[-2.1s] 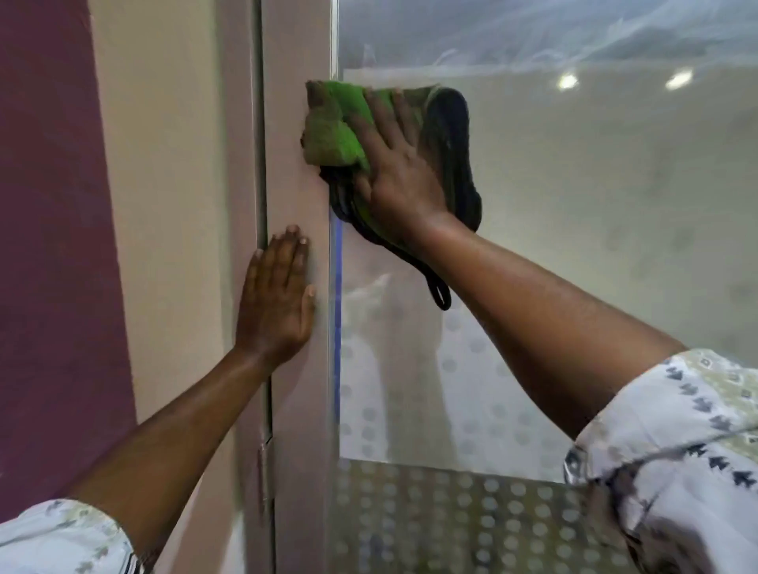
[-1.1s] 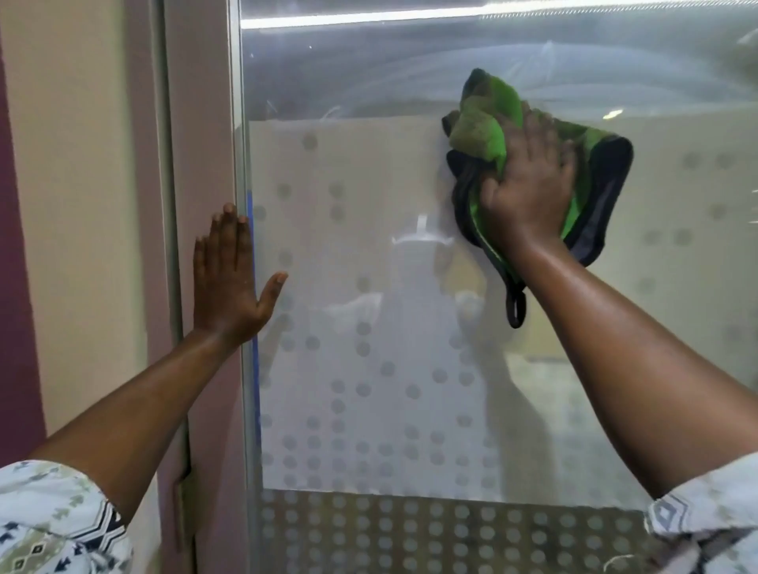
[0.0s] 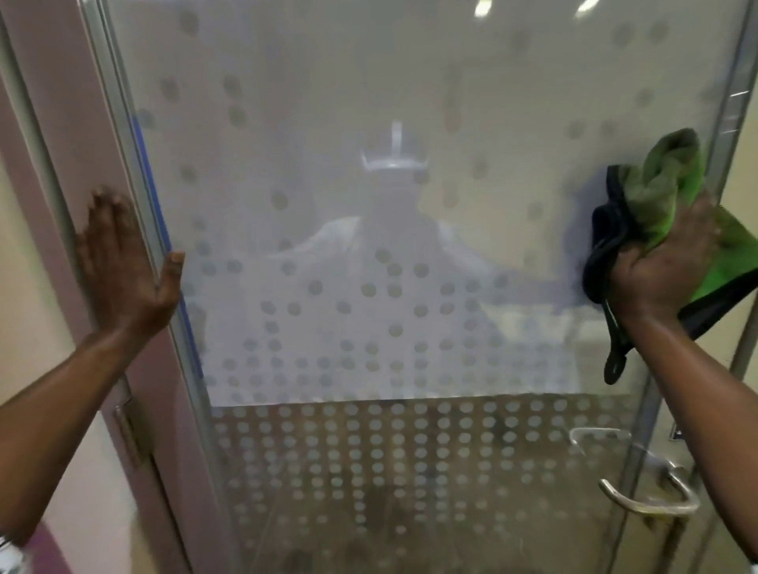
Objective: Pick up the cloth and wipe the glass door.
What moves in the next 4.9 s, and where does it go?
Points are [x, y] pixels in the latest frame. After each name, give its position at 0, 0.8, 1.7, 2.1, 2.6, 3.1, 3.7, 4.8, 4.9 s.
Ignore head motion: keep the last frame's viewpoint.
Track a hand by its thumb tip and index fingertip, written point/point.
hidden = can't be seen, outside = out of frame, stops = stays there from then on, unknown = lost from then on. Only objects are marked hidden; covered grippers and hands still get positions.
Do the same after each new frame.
green and black cloth: [669, 243] [435, 372] [236, 374] [269, 461] [345, 568] outside outside outside outside
left hand: [173, 249]/[112, 200] [159, 347]/[118, 296] [174, 401]/[139, 351] [176, 478]/[166, 418] outside/[213, 523] outside outside outside outside
right hand: [642, 235]/[693, 190] [400, 352]/[458, 360] [225, 397]/[190, 367] [245, 481]/[216, 462] outside/[300, 573] outside outside outside outside

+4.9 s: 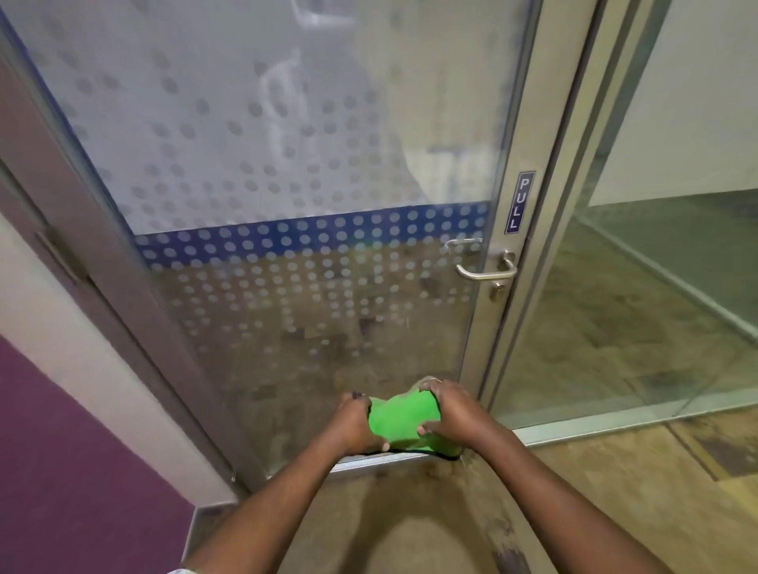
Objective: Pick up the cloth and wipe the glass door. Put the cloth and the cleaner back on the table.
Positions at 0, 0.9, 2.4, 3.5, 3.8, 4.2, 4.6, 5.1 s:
green and black cloth: [406, 423] outside hidden hidden hidden hidden hidden hidden
left hand: [388, 444]/[371, 408] outside/[555, 561] unknown
right hand: [418, 432]/[418, 390] outside unknown

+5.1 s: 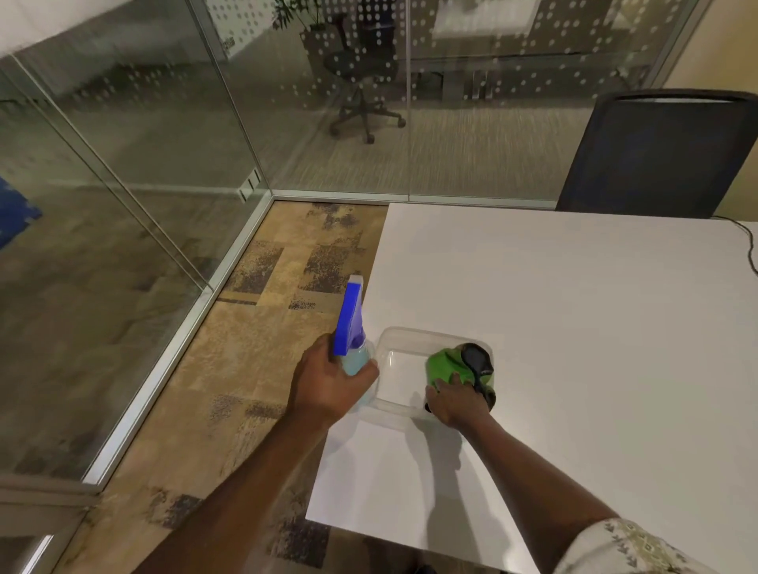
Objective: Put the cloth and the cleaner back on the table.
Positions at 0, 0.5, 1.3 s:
green and black cloth: [461, 374] [458, 373] [440, 393]
blue spray bottle: [355, 350] [401, 354] [389, 363]
left hand: [373, 364]/[352, 344] [417, 367]/[400, 351] [299, 452]/[281, 424]
right hand: [430, 390]/[439, 379] [434, 388]/[438, 386] [325, 456]/[331, 447]

